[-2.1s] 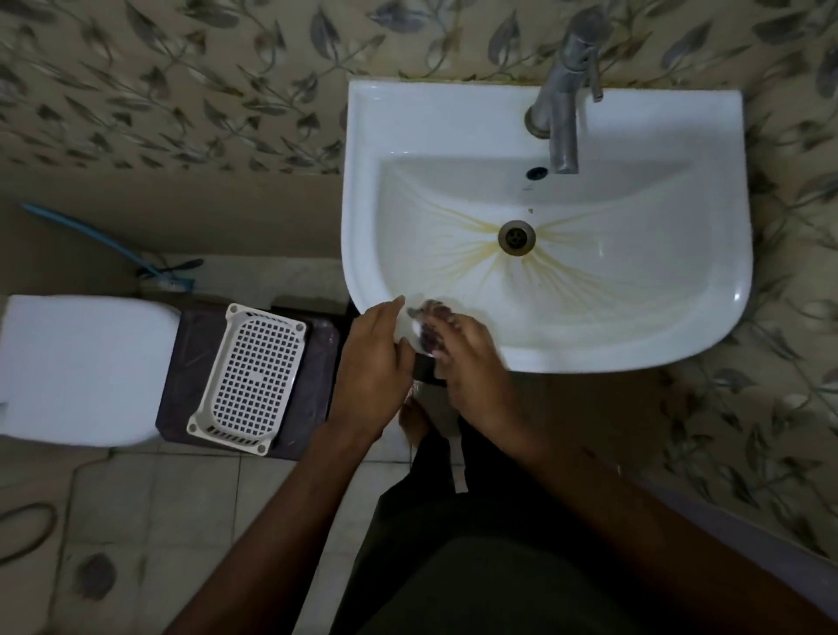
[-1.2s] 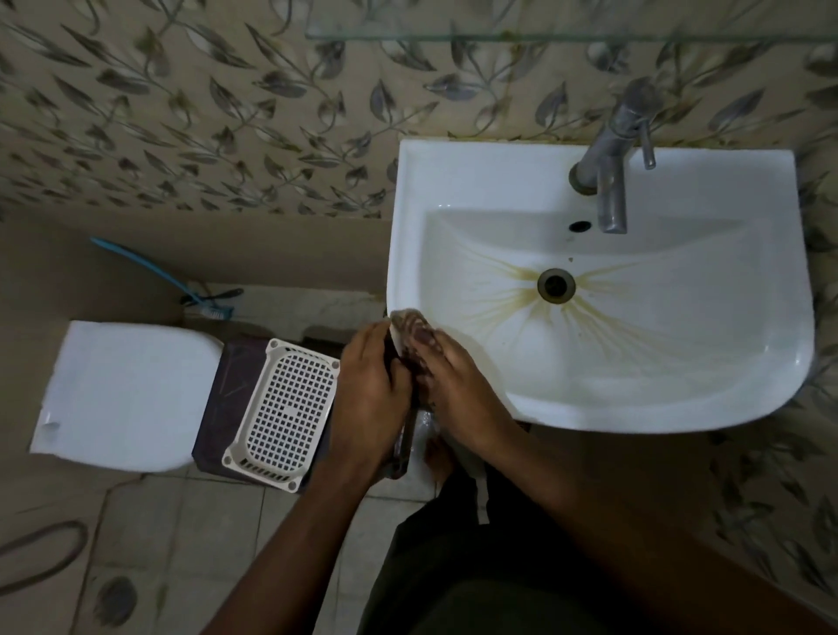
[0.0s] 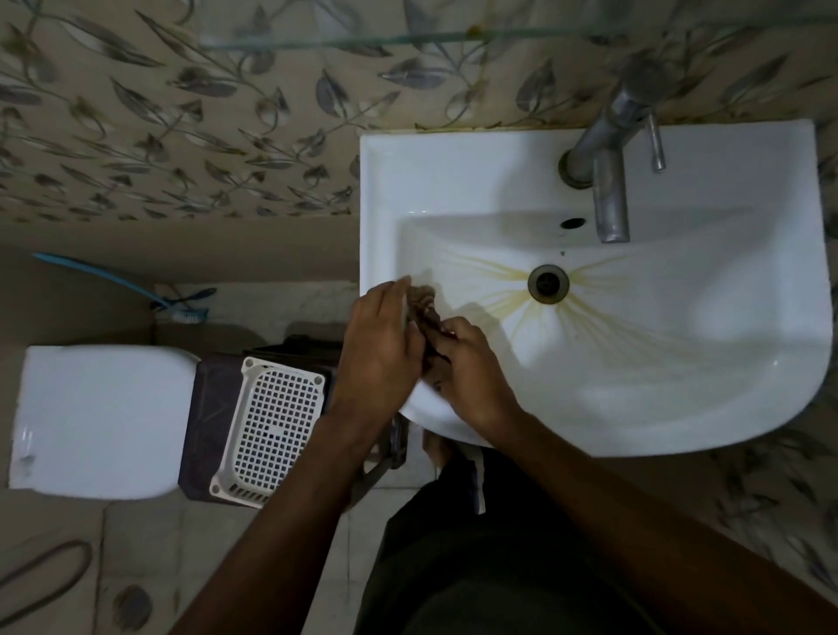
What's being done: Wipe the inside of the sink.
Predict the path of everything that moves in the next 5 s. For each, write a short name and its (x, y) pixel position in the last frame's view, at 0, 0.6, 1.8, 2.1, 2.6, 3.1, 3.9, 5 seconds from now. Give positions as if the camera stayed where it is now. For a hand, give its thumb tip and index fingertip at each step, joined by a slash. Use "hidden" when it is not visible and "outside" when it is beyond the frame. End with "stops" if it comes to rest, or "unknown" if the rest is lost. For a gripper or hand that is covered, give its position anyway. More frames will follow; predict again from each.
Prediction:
brown patterned rag: (424, 318) (434, 261) (503, 268) (472, 321) (475, 349) (487, 358) (506, 314) (659, 388)
left hand: (407, 324)/(404, 277) (422, 325)/(422, 282) (469, 333)/(466, 297) (460, 323)/(459, 291) (462, 348)/(466, 316) (476, 357)/(477, 319) (494, 355)/(497, 320) (614, 377)/(623, 344)
right hand: (424, 355)/(416, 349) (412, 276)/(419, 270) (502, 287)/(492, 272) (474, 322)/(473, 309) (468, 375)/(454, 356) (488, 380)/(478, 366) (478, 326)/(483, 299) (621, 404)/(619, 372)

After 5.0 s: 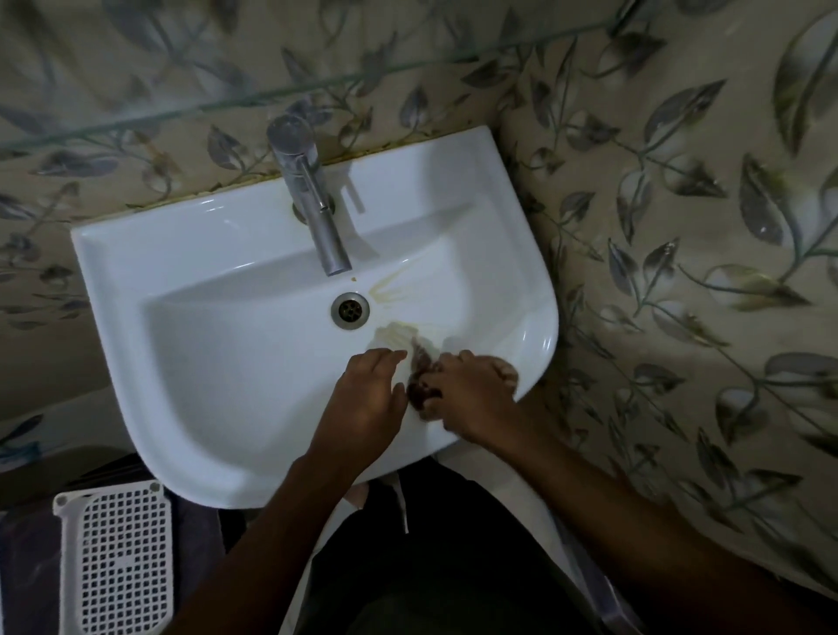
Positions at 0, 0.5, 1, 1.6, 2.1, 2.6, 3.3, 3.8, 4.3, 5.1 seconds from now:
brown patterned rag: (452, 377) (500, 318) (474, 279) (415, 288) (388, 310) (326, 305) (377, 311) (431, 309) (442, 324) (480, 298)
left hand: (397, 386)/(401, 352) (410, 379)/(412, 344) (404, 369)/(401, 337) (374, 385)/(367, 353) (366, 390)/(359, 360) (359, 390)/(352, 359) (353, 378)/(346, 348) (360, 383)/(353, 353) (361, 386)/(357, 355) (402, 384)/(403, 355)
right hand: (424, 404)/(419, 374) (486, 350)/(468, 329) (464, 311)/(454, 297) (388, 315)/(388, 272) (380, 336)/(367, 317) (331, 330)/(307, 313) (366, 344)/(344, 312) (404, 347)/(402, 299) (415, 372)/(421, 324) (466, 340)/(454, 314)

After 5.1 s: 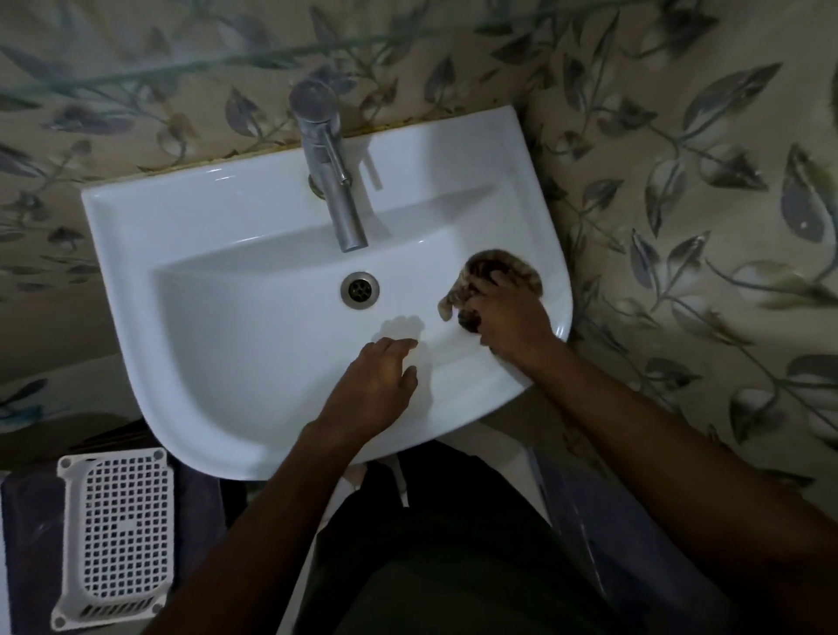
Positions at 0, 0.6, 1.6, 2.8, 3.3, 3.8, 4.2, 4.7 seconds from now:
brown patterned rag: (494, 284) (505, 295) (433, 345) (511, 315) (465, 348) (299, 407) (284, 424) (227, 436)
left hand: (412, 366)/(413, 338) (419, 371)/(425, 344) (400, 368)/(401, 340) (430, 358)/(426, 318) (316, 402)/(319, 368) (267, 434)/(263, 396) (227, 463)/(219, 423) (176, 463)/(171, 425)
right hand: (477, 326)/(466, 300) (484, 347)/(485, 313) (426, 365)/(407, 333) (504, 350)/(509, 302) (459, 368)/(457, 331) (306, 423)/(302, 399) (291, 442)/(281, 400) (253, 470)/(221, 428)

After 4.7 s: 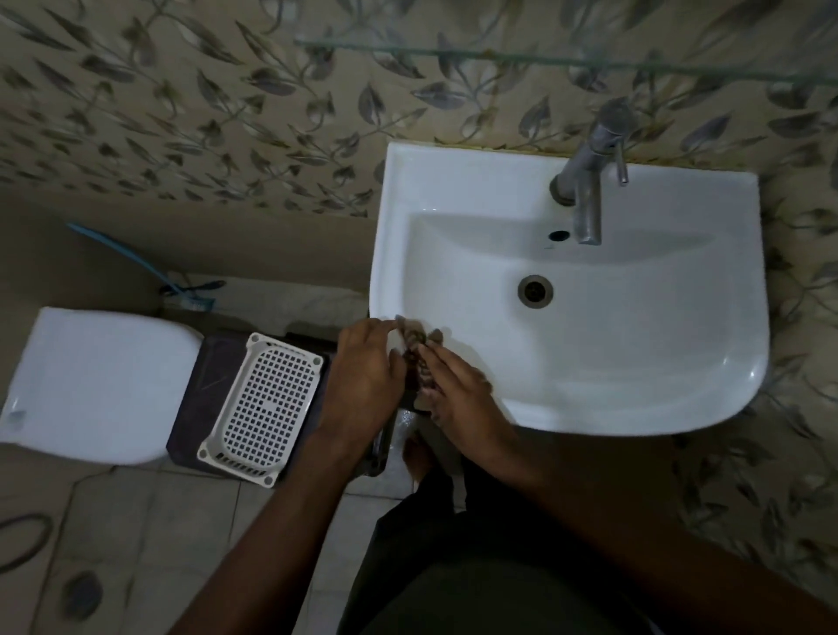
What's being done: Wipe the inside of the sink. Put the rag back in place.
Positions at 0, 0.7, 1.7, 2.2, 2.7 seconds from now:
brown patterned rag: (422, 354) (371, 259) (276, 290) (235, 430) (246, 431)
left hand: (393, 352)/(396, 325) (354, 308)/(352, 290) (268, 399)/(259, 381) (216, 478)/(201, 459) (252, 465)/(234, 451)
right hand: (428, 389)/(422, 344) (377, 291)/(379, 244) (292, 304)/(286, 275) (241, 434)/(238, 419) (271, 430)/(259, 433)

